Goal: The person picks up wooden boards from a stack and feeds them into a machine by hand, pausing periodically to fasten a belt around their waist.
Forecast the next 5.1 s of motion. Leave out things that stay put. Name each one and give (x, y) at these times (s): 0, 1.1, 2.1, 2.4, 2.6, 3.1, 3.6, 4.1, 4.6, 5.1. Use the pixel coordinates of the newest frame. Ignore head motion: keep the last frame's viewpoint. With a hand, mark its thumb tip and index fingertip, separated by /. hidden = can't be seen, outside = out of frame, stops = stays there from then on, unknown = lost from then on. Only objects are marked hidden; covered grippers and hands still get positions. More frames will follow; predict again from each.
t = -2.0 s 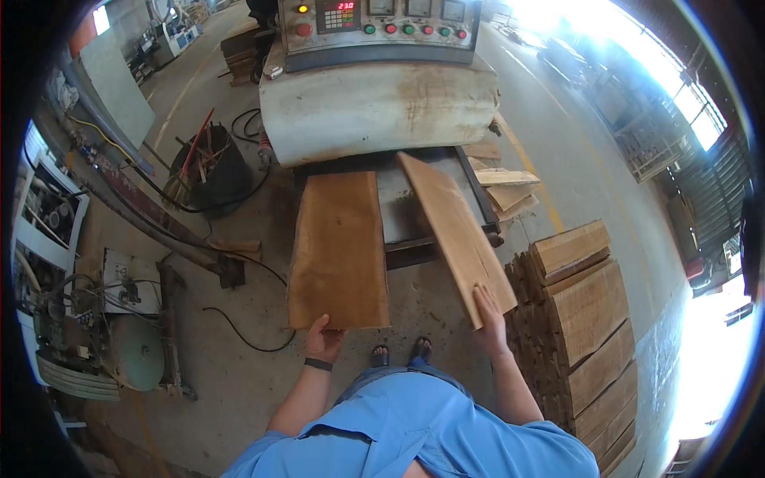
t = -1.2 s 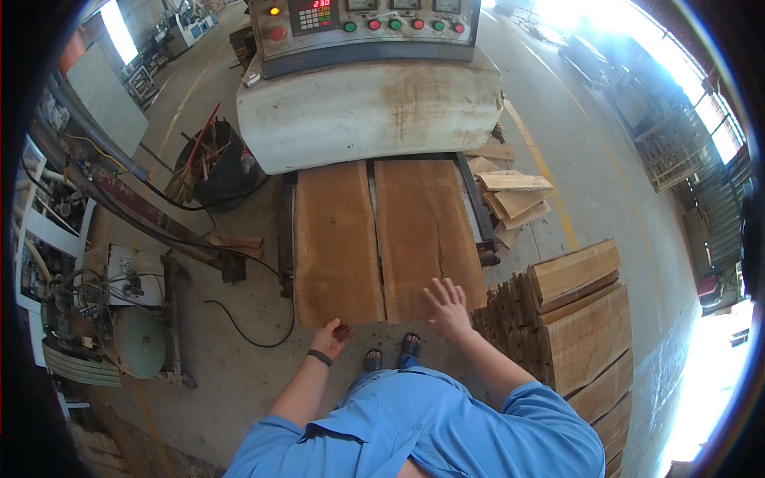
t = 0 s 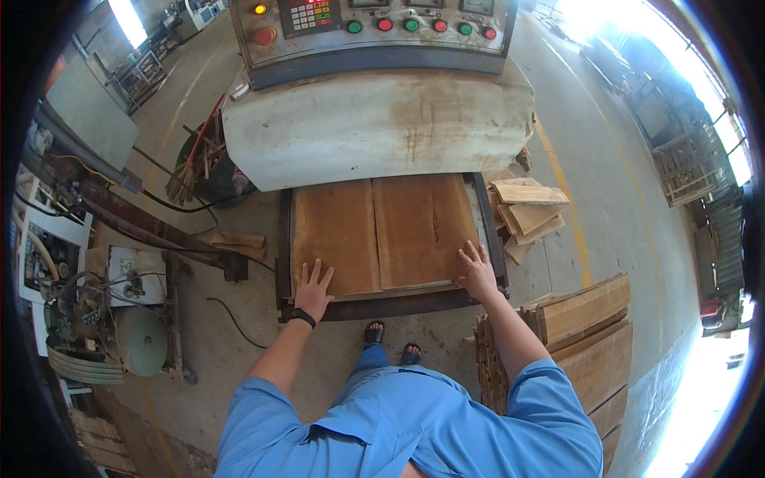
wide brown wooden board: (333, 229) (331, 205) (348, 212) (348, 212) (348, 212) hidden hidden hidden hidden hidden
wide brown wooden board with a dark split: (422, 225) (416, 199) (435, 198) (435, 198) (435, 198) hidden hidden hidden hidden hidden
narrow wooden board: (583, 306) (583, 306) (583, 306) (583, 306) (583, 306) (583, 306) (583, 306) (587, 302) (586, 311) (567, 323)
very wide wooden board: (594, 368) (594, 368) (594, 368) (594, 368) (594, 368) (588, 374) (577, 381) stops
left hand: (330, 300)/(331, 269) (330, 251)/(326, 223) (450, 336)/(449, 332) (479, 386)/(481, 380) (500, 397)/(504, 390) (543, 377)/(557, 355) (525, 394)/(534, 371) (544, 335)/(553, 296) (534, 349)/(552, 303) (500, 349)/(526, 335)
right hand: (461, 282)/(461, 251) (443, 237)/(450, 208) (477, 396)/(482, 392) (504, 429)/(511, 427) (520, 438)/(532, 436) (530, 426)/(543, 428) (522, 433)/(528, 438) (521, 435)/(521, 435) (524, 437)/(521, 433) (530, 433)/(525, 423)

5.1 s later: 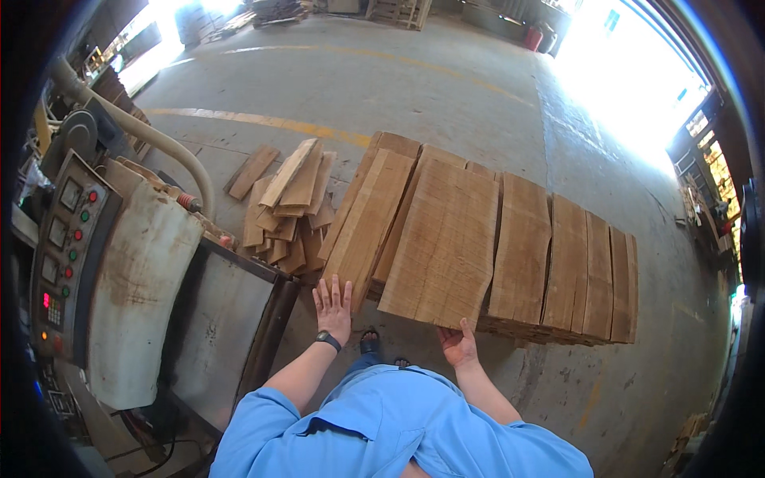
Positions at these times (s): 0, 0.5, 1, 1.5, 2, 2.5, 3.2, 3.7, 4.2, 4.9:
narrow wooden board: (369, 227) (351, 221) (297, 331) (226, 415) (206, 402) (198, 398) (182, 374) (175, 367) stops
very wide wooden board: (445, 243) (454, 241) (443, 245) (301, 326) (237, 331) (229, 338) (207, 324) (197, 319) stops
left hand: (346, 312)/(345, 282) (342, 295)/(336, 277) (307, 398)/(305, 375) (275, 454)/(268, 434) (263, 432)/(260, 423) (276, 432)/(252, 424) (242, 396)/(223, 382) (224, 386)/(207, 374) (242, 396)/(230, 387) (308, 399)/(303, 386)
right hand: (465, 319)/(456, 313) (487, 309)/(480, 297) (488, 298)/(488, 283) (381, 336)/(369, 321) (297, 325)/(294, 321) (308, 357)/(288, 333) (256, 334)/(236, 320) (236, 326)/(218, 310) (266, 349)/(257, 341) (366, 393)/(363, 386)

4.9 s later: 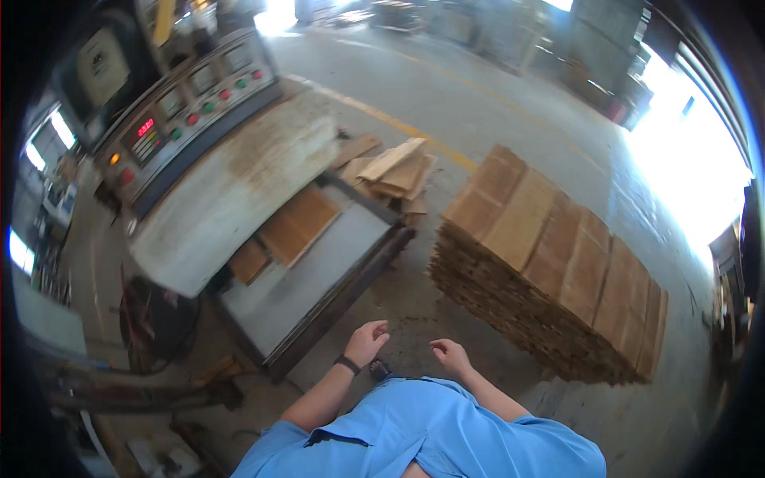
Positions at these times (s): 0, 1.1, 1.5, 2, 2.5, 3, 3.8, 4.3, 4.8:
thin wooden strip: (660, 335) (660, 335) (660, 335) (660, 335) (661, 326) (653, 334) (643, 339) (639, 343) (652, 301)
wooden board with a notched wavy edge: (556, 247) (556, 247) (556, 247) (556, 247) (556, 247) (556, 247) (573, 265) (584, 263) (565, 255)
left hand: (386, 337)/(384, 323) (560, 409)/(564, 401) (596, 398)/(597, 393) (608, 381)/(606, 374) (595, 382)/(591, 373) (564, 333)/(560, 322) (555, 299)/(540, 285) (575, 289)/(560, 284) (555, 300)/(540, 292)
right hand: (437, 348)/(434, 343) (522, 454)/(523, 451) (564, 429)/(563, 427) (637, 375)/(648, 370) (642, 364)/(653, 358) (643, 355)/(636, 349) (618, 362)/(616, 365) (614, 360)/(613, 360) (636, 316)/(632, 322)

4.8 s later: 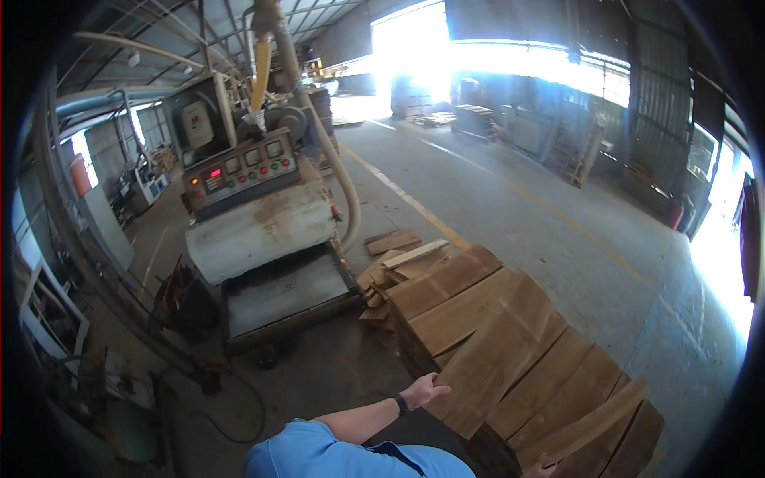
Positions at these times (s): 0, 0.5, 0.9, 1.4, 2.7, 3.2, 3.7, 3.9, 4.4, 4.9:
thin wooden strip: (586, 427) (406, 335) (328, 323) (307, 293) (295, 271) (291, 265) (291, 262) (291, 262) (291, 262) hidden
wooden board with a notched wavy edge: (493, 353) (310, 308) (267, 327) (266, 304) (258, 280) (259, 276) (258, 275) (258, 275) (258, 275) hidden
left hand: (451, 389)/(448, 381) (303, 359)/(304, 356) (271, 369)/(273, 370) (268, 351)/(259, 350) (272, 321)/(271, 303) (271, 311)/(268, 295) (296, 317)/(300, 305) (313, 334)/(322, 323) (356, 430)/(373, 425) (426, 463)/(446, 454)
right hand: (559, 442)/(562, 451) (417, 383)/(424, 378) (354, 358)/(360, 353) (327, 333)/(337, 321) (314, 297)/(310, 286) (312, 301)/(310, 286) (339, 404)/(350, 409) (337, 435)/(347, 443) outside outside

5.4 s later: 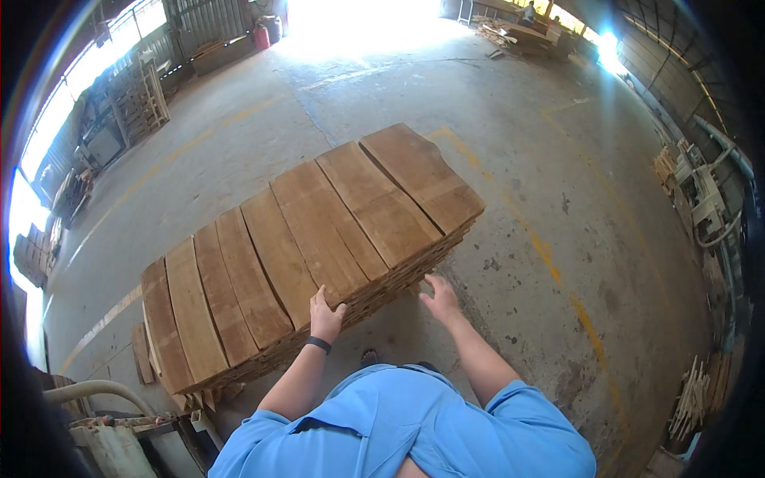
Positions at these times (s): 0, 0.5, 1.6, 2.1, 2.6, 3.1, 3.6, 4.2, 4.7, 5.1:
wooden board with a long crack: (329, 229) (324, 231) (317, 245) (324, 264) (293, 294) (266, 355) (254, 423) outside outside outside
wooden board with a curved edge: (378, 202) (372, 205) (374, 220) (381, 231) (361, 214) (355, 256) (346, 254) (218, 397) (200, 468) (196, 467)
left hand: (343, 307)/(322, 287) (345, 308)/(320, 289) (332, 315)/(304, 310) (335, 327)/(334, 328) (300, 359)/(300, 356) (299, 412)/(296, 406) (306, 467)/(303, 460) outside outside outside
right hand: (423, 297)/(429, 277) (430, 252)/(424, 229) (409, 269)/(427, 246) (429, 275)/(431, 271) (433, 272)/(441, 258) (416, 310)/(413, 296) (401, 282)/(393, 279) (284, 401)/(273, 386) (233, 455)/(229, 448) (233, 456)/(235, 448)

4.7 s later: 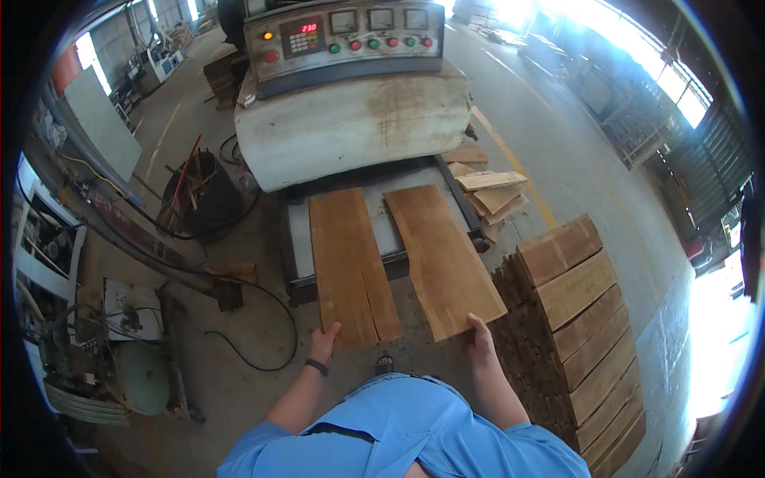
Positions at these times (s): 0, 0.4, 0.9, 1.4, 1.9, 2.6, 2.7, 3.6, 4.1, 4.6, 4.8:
wooden board with a long crack: (350, 266) (349, 254) (349, 248) (346, 231) (342, 214) (344, 200) (349, 196) (345, 188) (345, 188) hidden hidden
wooden board with a curved edge: (442, 259) (419, 235) (420, 228) (411, 212) (399, 193) (404, 177) (404, 177) (404, 177) (404, 177) hidden hidden
left hand: (338, 324)/(337, 324) (347, 320)/(326, 310) (355, 337)/(357, 308) (348, 309)/(351, 280) (341, 273)/(343, 245) (340, 244)/(339, 220) (346, 246)/(347, 226) (381, 323)/(379, 322) (417, 372)/(417, 369) (456, 405)/(452, 405) (449, 393)/(449, 396)
right hand: (469, 316)/(467, 306) (439, 295)/(438, 293) (452, 305)/(447, 279) (439, 273)/(433, 247) (426, 234)/(420, 211) (422, 234)/(421, 216) (428, 262)/(427, 250) (436, 355)/(433, 356) (450, 420)/(446, 420) (477, 460)/(473, 455) (461, 464)/(461, 459)

